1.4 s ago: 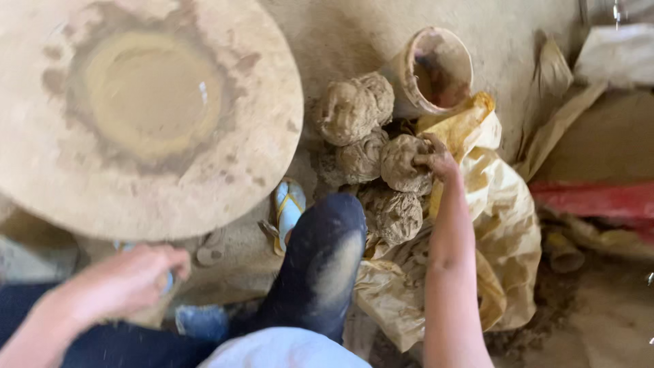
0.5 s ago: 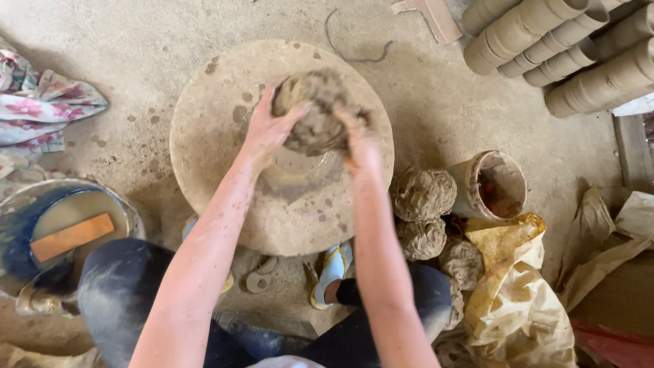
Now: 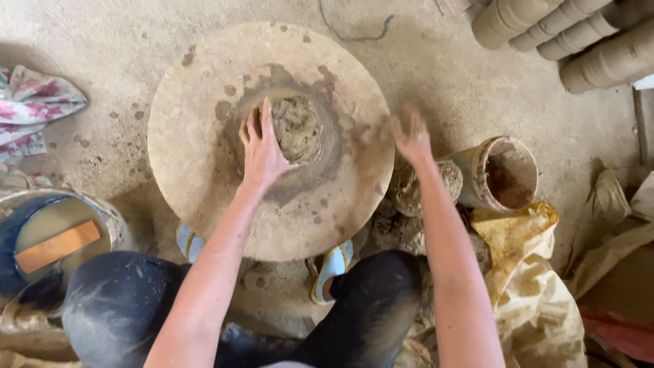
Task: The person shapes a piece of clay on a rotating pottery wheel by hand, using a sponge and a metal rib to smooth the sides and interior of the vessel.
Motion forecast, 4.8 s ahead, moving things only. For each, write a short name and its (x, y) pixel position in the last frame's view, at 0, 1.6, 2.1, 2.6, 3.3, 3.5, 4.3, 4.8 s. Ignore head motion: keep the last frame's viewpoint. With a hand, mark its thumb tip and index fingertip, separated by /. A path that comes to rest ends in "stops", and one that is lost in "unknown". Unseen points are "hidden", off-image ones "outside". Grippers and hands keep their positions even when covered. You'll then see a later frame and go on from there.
ball of brown clay: (290, 130) hidden hidden (294, 134) (294, 134) (294, 134) (297, 143) (302, 143)
round pottery wheel: (272, 141) (272, 141) (272, 141) (272, 141) (272, 141) (272, 141) (290, 154) (310, 159)
small handful of clay: hidden hidden (431, 317) (525, 306) (307, 152) hidden hidden hidden
right hand: (388, 121)/(403, 106) (429, 306)/(446, 302) (425, 312)/(435, 306) (499, 297)/(512, 291) (295, 152)/(304, 139) (404, 108)/(397, 101) (383, 202)/(371, 201) (442, 243)/(442, 235)

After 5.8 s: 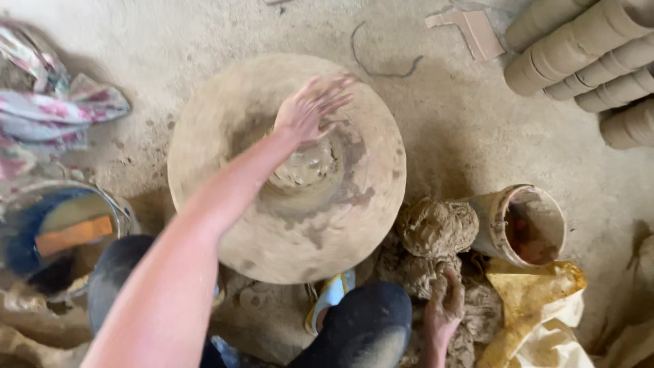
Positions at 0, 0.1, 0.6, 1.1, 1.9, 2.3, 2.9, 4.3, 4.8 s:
ball of brown clay: (304, 160) (301, 163) (298, 161) (298, 160) (298, 163) (299, 171) (292, 159) (296, 153) (295, 149)
left hand: (348, 116)/(355, 76) (366, 98)/(377, 51) (366, 86)/(373, 40) (337, 68)/(330, 25) (346, 92)/(352, 62) (334, 109)/(347, 71) (333, 127)/(344, 97) (289, 135)/(287, 108) (290, 137)/(297, 100)
right hand: (441, 282)/(448, 272) (445, 287)/(452, 278) (445, 287)/(453, 278) (448, 280)/(456, 271) (410, 160)/(404, 167) (378, 275)/(378, 257) (420, 284)/(415, 270) (408, 172)/(418, 169) (380, 214)/(376, 210)

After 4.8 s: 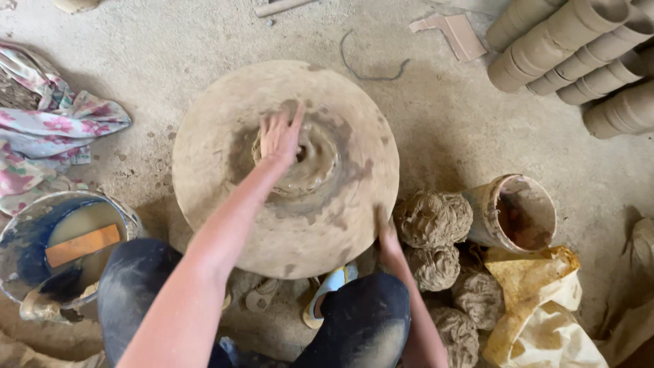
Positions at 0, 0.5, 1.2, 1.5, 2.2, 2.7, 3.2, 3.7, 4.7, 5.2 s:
round pottery wheel: (286, 169) (288, 173) (288, 168) (288, 178) (286, 171) (289, 169) (285, 168) (290, 172) (291, 162) (299, 174)
left hand: (293, 144)/(298, 109) (300, 147)/(291, 113) (299, 149)/(288, 123) (298, 152)/(290, 125) (298, 145)/(291, 124) (307, 142)/(309, 115) (298, 129)/(300, 120) (307, 140)/(317, 120) (297, 126)/(318, 106) (273, 189)/(253, 142)
right hand: (382, 212)/(379, 209) (424, 224)/(417, 213) (391, 169)/(386, 170) (390, 230)/(383, 226) (390, 180)/(396, 181) (407, 213)/(408, 204) (384, 190)/(384, 190) (422, 227)/(415, 213) (396, 151)/(411, 154) (364, 236)/(366, 248)

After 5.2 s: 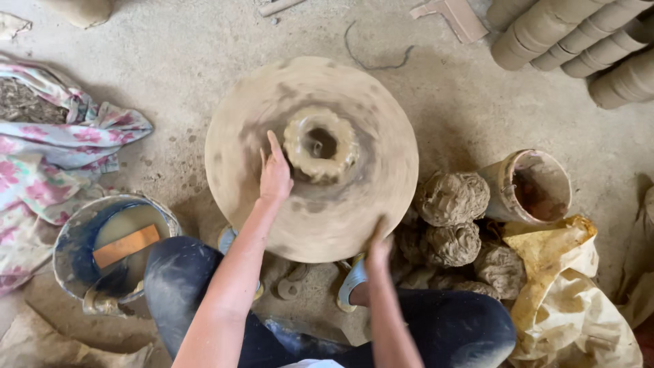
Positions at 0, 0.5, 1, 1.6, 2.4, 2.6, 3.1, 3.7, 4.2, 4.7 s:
round pottery wheel: (312, 159) (311, 147) (311, 147) (311, 147) (311, 147) (311, 147) (301, 162) (299, 157) (299, 157) (298, 163)
left hand: (288, 176)/(265, 132) (289, 178)/(266, 134) (289, 175)/(266, 133) (287, 198)/(278, 148) (202, 206)/(191, 183) (171, 228)/(161, 212) (160, 249)/(155, 243) (195, 207)/(207, 179) (346, 147)/(349, 126) (305, 108)/(290, 128)
right hand: (379, 215)/(381, 229) (292, 276)/(283, 260) (294, 272)/(282, 252) (313, 231)/(327, 191) outside (499, 328)/(529, 330) (418, 141)/(431, 127) (301, 284)/(302, 271) (430, 191)/(446, 171) (405, 150)/(399, 163)

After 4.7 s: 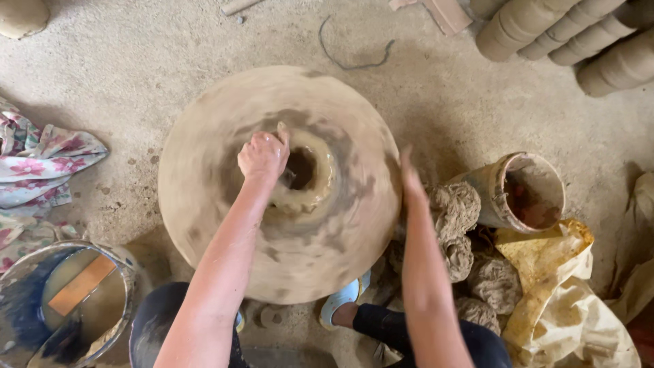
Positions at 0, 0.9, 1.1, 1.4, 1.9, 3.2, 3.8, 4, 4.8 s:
right hand: (395, 160)/(389, 172) (336, 256)/(338, 252) (308, 311)/(292, 301) (404, 144)/(405, 153) (352, 249)/(325, 228) (293, 313)/(296, 298) (393, 180)/(395, 186) (295, 316)/(289, 296) (282, 323)/(279, 304)

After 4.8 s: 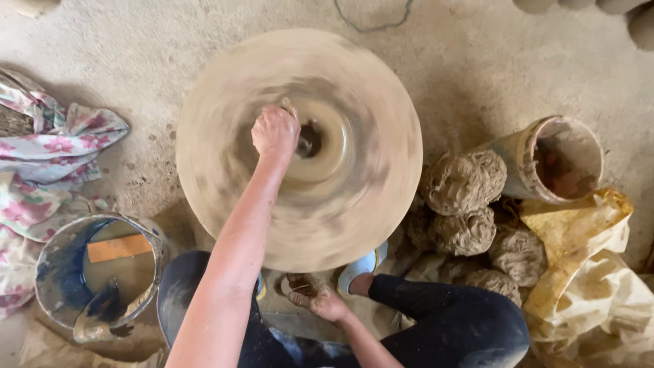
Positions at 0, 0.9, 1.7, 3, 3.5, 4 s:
left hand: (288, 103)/(275, 118) (290, 134)/(280, 111) (290, 137)/(258, 98) (284, 131)/(259, 98) (286, 131)/(254, 103) (282, 133)/(252, 105)
right hand: (296, 297)/(294, 279) (297, 306)/(292, 284) (290, 313)/(291, 286) (300, 302)/(298, 280) (385, 205)/(383, 201) (405, 117)/(427, 106)

